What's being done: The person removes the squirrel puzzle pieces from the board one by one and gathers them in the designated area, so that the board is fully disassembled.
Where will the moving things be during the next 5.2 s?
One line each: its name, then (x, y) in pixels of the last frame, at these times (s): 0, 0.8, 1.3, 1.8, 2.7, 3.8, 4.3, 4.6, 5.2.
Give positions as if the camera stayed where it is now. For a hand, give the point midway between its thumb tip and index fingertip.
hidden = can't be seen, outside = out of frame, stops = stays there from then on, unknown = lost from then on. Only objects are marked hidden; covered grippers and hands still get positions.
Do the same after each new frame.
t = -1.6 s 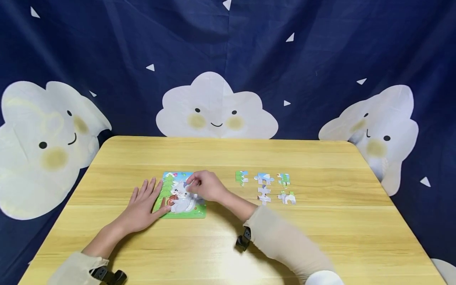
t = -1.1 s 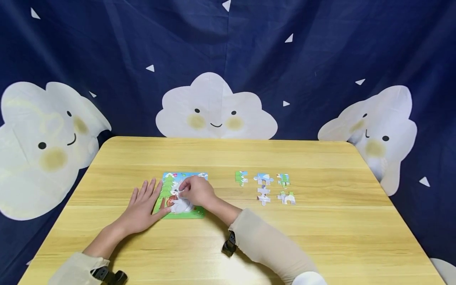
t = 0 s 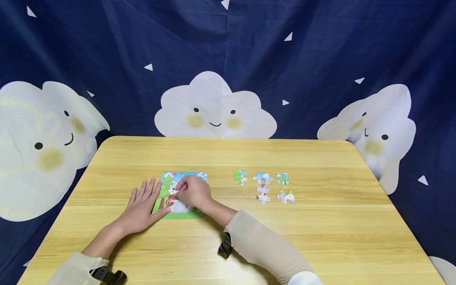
puzzle piece with green tree and squirrel cheek: (167, 192) (170, 189) (187, 183) (219, 187) (239, 194) stops
right hand: (175, 196) (175, 189) (194, 186) (226, 190) (246, 195) (195, 198) (194, 200) (193, 201) (195, 197)

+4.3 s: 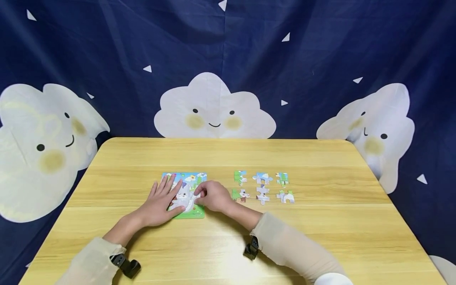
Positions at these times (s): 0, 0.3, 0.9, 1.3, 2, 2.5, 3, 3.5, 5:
corner puzzle piece with grass and squirrel tail: (197, 207) (197, 207) (196, 204) (213, 202) (276, 211) (295, 217) stops
right hand: (193, 201) (193, 201) (194, 197) (212, 195) (275, 204) (294, 211) (292, 208) (259, 201) (188, 209)

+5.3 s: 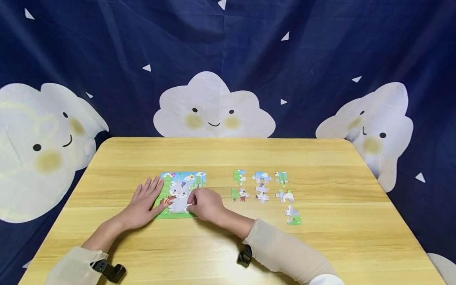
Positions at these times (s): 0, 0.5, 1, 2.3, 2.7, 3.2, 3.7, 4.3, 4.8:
edge puzzle piece with gray squirrel body: (180, 207) (182, 204) (223, 202) (266, 216) stops
right hand: (186, 209) (190, 205) (232, 203) (269, 210) (231, 199) (183, 201) (174, 201) (169, 206) (170, 205)

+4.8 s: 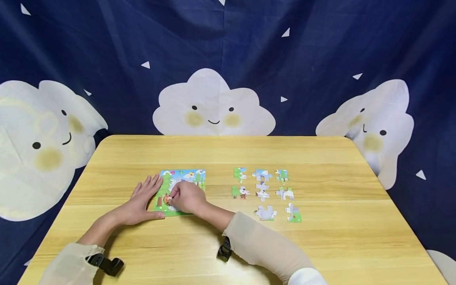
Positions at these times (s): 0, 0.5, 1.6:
corner puzzle piece with grass and brown acorn: (164, 203) (166, 199) (234, 205)
right hand: (170, 203) (172, 199) (241, 204)

